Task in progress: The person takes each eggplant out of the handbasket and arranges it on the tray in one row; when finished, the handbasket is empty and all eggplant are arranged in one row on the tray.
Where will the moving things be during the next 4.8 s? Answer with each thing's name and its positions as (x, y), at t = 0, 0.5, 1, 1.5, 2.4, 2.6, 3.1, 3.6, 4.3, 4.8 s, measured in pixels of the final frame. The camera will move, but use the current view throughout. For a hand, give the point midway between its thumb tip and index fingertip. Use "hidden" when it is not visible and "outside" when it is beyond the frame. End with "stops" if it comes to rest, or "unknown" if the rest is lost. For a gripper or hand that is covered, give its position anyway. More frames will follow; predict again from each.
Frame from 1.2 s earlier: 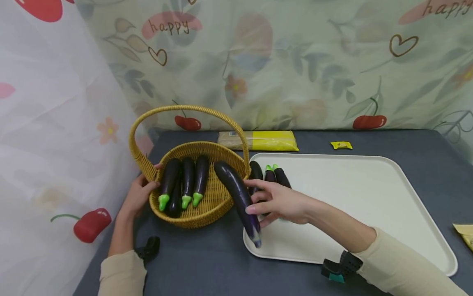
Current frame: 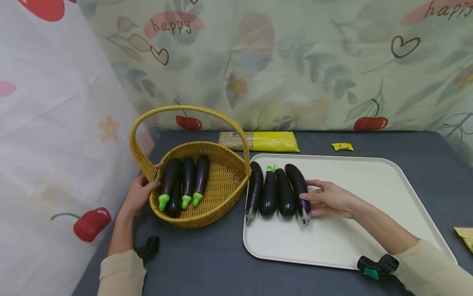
right hand: (301, 187) (300, 186) (302, 182) (298, 182) (298, 180) (299, 177) (294, 153) (244, 166) (210, 167) (207, 167)

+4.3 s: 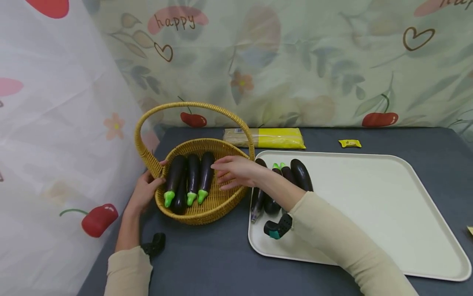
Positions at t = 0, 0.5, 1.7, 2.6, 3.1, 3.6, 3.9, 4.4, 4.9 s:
dark eggplant with green stem: (206, 176) (206, 176) (204, 170) (193, 181) (233, 187) (271, 190) (295, 183) (319, 174) (314, 180)
right hand: (215, 165) (212, 164) (208, 163) (200, 174) (238, 180) (275, 186) (300, 181) (324, 172) (321, 176)

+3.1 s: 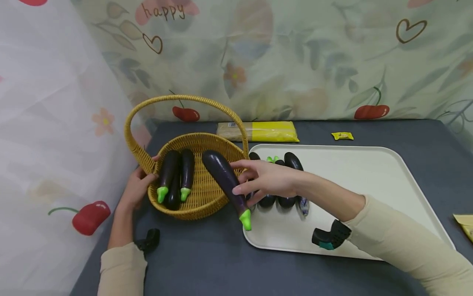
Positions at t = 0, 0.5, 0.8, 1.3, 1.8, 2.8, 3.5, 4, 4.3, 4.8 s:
dark eggplant with green stem: (228, 184) (266, 187) (289, 180) (313, 169) (308, 176) stops
right hand: (232, 176) (270, 181) (294, 175) (318, 165) (314, 170) (317, 163) (278, 162) (227, 171) (208, 168) (196, 165)

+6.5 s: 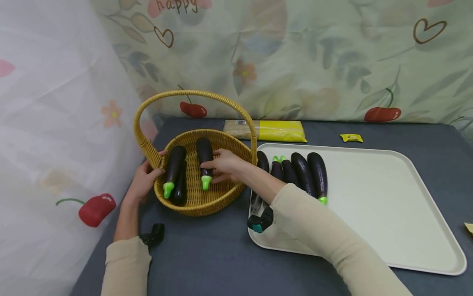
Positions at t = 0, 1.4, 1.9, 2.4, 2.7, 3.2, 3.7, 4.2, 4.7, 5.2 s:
dark eggplant with green stem: (205, 161) (226, 166) (259, 176) (301, 195) (327, 189) (341, 174) (343, 173) (338, 179) stops
right hand: (208, 158) (232, 163) (264, 173) (307, 191) (330, 186) (342, 174) (343, 173) (335, 179) (339, 174) (321, 154)

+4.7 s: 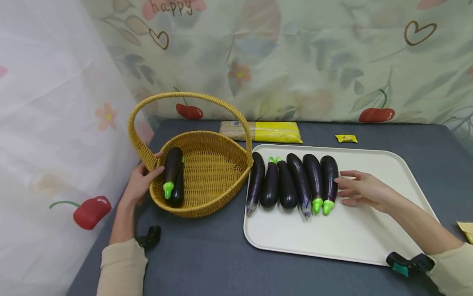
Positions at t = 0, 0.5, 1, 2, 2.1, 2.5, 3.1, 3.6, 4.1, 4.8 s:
dark eggplant with green stem: (172, 169) (172, 169) (172, 169) (172, 169) (172, 169) (170, 171) (170, 168) (173, 167) (181, 162) (206, 174)
right hand: (334, 175) (315, 154) (247, 168) (183, 166) (181, 166) (174, 169) (170, 169) (177, 166) (186, 161) (215, 174)

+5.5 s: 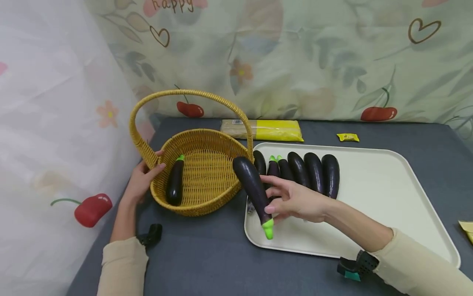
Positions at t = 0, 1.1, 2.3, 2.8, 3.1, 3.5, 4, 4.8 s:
dark eggplant with green stem: (253, 192) (350, 176) (346, 183) stops
right hand: (261, 190) (351, 179) (349, 178) (353, 161) (334, 153) (282, 158) (232, 169) (189, 167)

